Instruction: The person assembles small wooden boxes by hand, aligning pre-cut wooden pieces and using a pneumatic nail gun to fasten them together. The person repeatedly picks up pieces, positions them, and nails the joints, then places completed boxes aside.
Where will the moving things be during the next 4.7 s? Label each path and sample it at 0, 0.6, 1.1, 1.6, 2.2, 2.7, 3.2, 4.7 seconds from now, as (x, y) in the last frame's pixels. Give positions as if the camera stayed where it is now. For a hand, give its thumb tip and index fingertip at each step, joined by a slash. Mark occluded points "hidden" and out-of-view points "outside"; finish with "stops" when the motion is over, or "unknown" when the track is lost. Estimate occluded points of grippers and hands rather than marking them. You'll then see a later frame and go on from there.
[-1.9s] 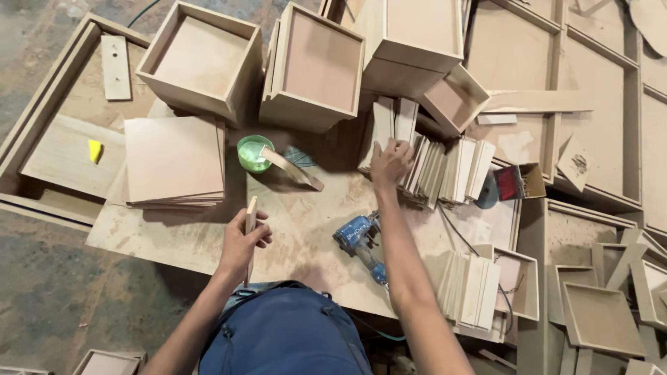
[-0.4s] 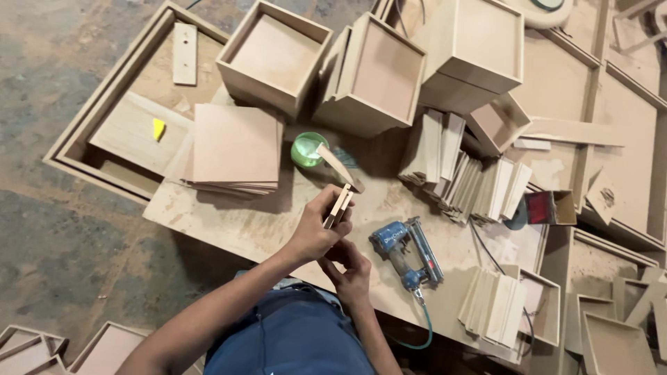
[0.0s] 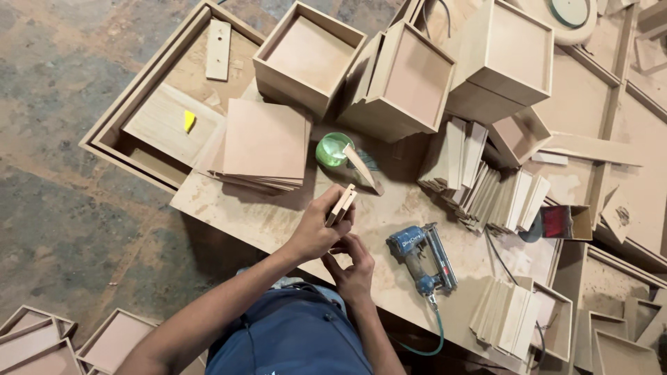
grooved wooden strip: (339, 207) (335, 211) (337, 213) (306, 209) (322, 205) (329, 208) (330, 209) (331, 197)
grooved wooden strip: (345, 208) (343, 212) (344, 213) (313, 208) (329, 206) (335, 210) (338, 211) (339, 199)
wooden glue spreader stick: (362, 169) (362, 169) (362, 169) (359, 168) (377, 208) (354, 210) (365, 209) (366, 212)
left hand: (351, 219)/(351, 210) (347, 221)/(347, 210) (348, 219)/(350, 207) (317, 212)/(315, 205) (327, 212)/(331, 191) (336, 212)/(342, 195) (335, 211)/(344, 192) (336, 201)/(345, 184)
right hand: (324, 253)/(334, 234) (325, 254)/(333, 236) (320, 248)/(331, 233) (360, 188)/(372, 170) (385, 228)/(381, 203) (359, 242)/(363, 216) (384, 242)/(383, 217) (385, 241)/(385, 222)

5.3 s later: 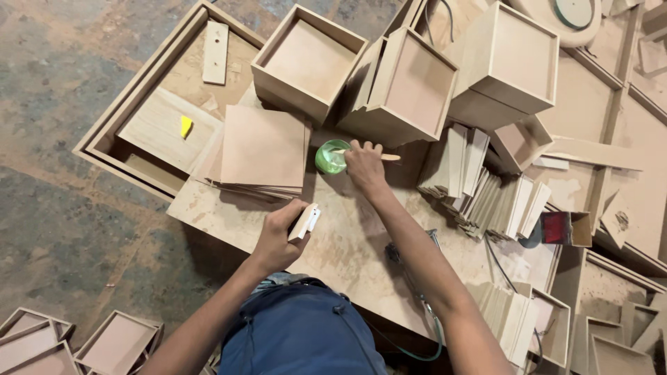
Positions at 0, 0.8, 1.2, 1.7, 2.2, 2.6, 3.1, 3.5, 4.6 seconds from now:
grooved wooden strip: (301, 222) (304, 211) (326, 215) (330, 214) (322, 195) (328, 196) (345, 213) (374, 239) (388, 203)
grooved wooden strip: (310, 222) (312, 211) (335, 217) (338, 216) (329, 198) (319, 202) (340, 219) (371, 246) (379, 210)
wooden glue spreader stick: (367, 155) (362, 194) (365, 227) (368, 217) (394, 235) (377, 263) (382, 236) (391, 247) (398, 241)
left hand: (309, 227)/(311, 211) (311, 220)/(313, 203) (331, 217)/(339, 201) (337, 220)/(343, 202) (333, 206)/(335, 193) (320, 174)/(322, 166) (325, 235)/(326, 209) (353, 239)/(371, 223) (381, 212)/(396, 195)
right hand: (350, 161)/(352, 162) (370, 203)/(369, 199) (382, 253)/(379, 233) (384, 247)/(383, 224) (381, 256)/(378, 234) (352, 243)/(368, 220) (371, 235)/(370, 218) (387, 254)/(392, 226) (385, 282)/(407, 260)

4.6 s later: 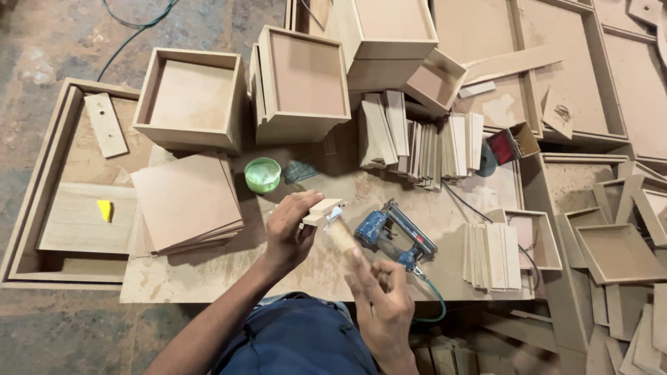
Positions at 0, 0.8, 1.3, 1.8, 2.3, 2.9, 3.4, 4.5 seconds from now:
grooved wooden strip: (318, 206) (307, 204) (308, 205) (309, 208) (304, 210) (283, 235) (295, 242) (322, 202)
grooved wooden strip: (313, 217) (306, 216) (305, 217) (306, 219) (302, 221) (283, 244) (294, 250) (346, 242)
wooden glue spreader stick: (343, 236) (332, 236) (328, 237) (363, 211) (328, 227) (310, 180) (299, 170) (296, 172)
left hand: (317, 216)/(320, 196) (310, 215)/(312, 194) (314, 214)/(312, 194) (308, 217)/(312, 196) (304, 217)/(306, 198) (287, 244)/(283, 228) (310, 244)/(312, 233) (337, 208)/(333, 198)
right hand: (349, 279)/(356, 252) (342, 273)/(343, 247) (340, 274)/(341, 247) (361, 252)/(366, 228) (344, 262)/(342, 239) (323, 196)/(324, 180) (325, 187)/(323, 170) (373, 241)/(365, 221)

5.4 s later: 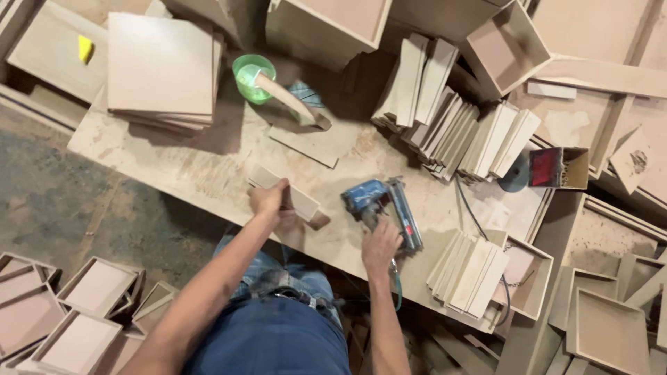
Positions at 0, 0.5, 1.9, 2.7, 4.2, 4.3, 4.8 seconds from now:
grooved wooden strip: (287, 194) (301, 191) (301, 191) (294, 195) (293, 194) (292, 191) (296, 176)
thin square wooden panel: (160, 65) (160, 65) (151, 58) (305, 175) (314, 159) (313, 157) (299, 194)
blue pneumatic nail gun: (381, 214) (412, 215) stops
left hand: (285, 178)/(270, 187) (196, 165)/(189, 169) (116, 94)/(102, 93) (255, 168)/(259, 164) (258, 166)/(267, 160) (257, 166)/(268, 159) (255, 173)/(261, 165)
right hand: (366, 229)/(380, 214) (336, 213)/(336, 210) (213, 111)/(218, 105) (321, 206)/(324, 203) (320, 204)/(327, 204) (321, 204)/(327, 204) (319, 216)/(320, 199)

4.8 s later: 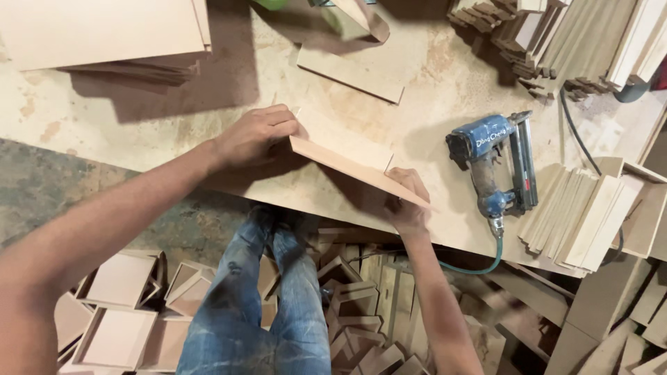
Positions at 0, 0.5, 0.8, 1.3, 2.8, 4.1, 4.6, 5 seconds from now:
grooved wooden strip: (353, 70) (353, 70) (353, 70) (353, 70) (413, 130) (363, 141) stops
grooved wooden strip: (343, 142) (342, 139) (345, 113) (356, 130) hidden hidden hidden hidden
thin square wooden panel: (357, 172) (356, 167) (353, 150) (351, 145) (451, 201) (379, 175) stops
left hand: (288, 151)/(297, 140) (292, 150)/(297, 137) (293, 146)/(290, 134) (242, 187)/(243, 185) (485, 221)/(487, 194) (372, 163)/(385, 147) (377, 166)/(391, 147) (375, 174)/(408, 149)
right hand: (384, 192)/(388, 174) (389, 191)/(386, 173) (385, 180)/(383, 168) (436, 179)/(437, 165) (460, 234)/(496, 208) (414, 189)/(417, 174) stops

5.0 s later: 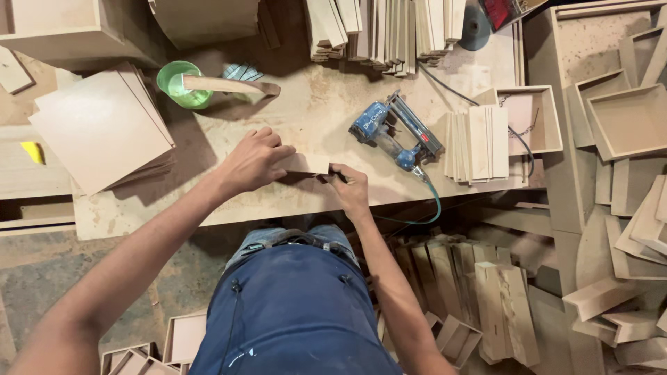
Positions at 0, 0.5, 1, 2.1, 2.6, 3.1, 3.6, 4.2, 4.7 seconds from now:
grooved wooden strip: (292, 162) (292, 154) (299, 153) (294, 147) (290, 148) (292, 148) stops
left hand: (281, 173)/(292, 152) (296, 166)/(309, 144) (296, 154)/(302, 148) (305, 165)/(321, 143) (299, 165)/(313, 142) (301, 165)/(315, 144) (299, 166)/(312, 144) (301, 166)/(312, 143) (298, 163)/(306, 144)
right hand: (325, 174)/(322, 167) (330, 168)/(327, 164) (335, 165)/(331, 160) (332, 164)/(330, 160) (334, 164)/(331, 160) (330, 164)/(327, 159) (336, 165)/(334, 162) stops

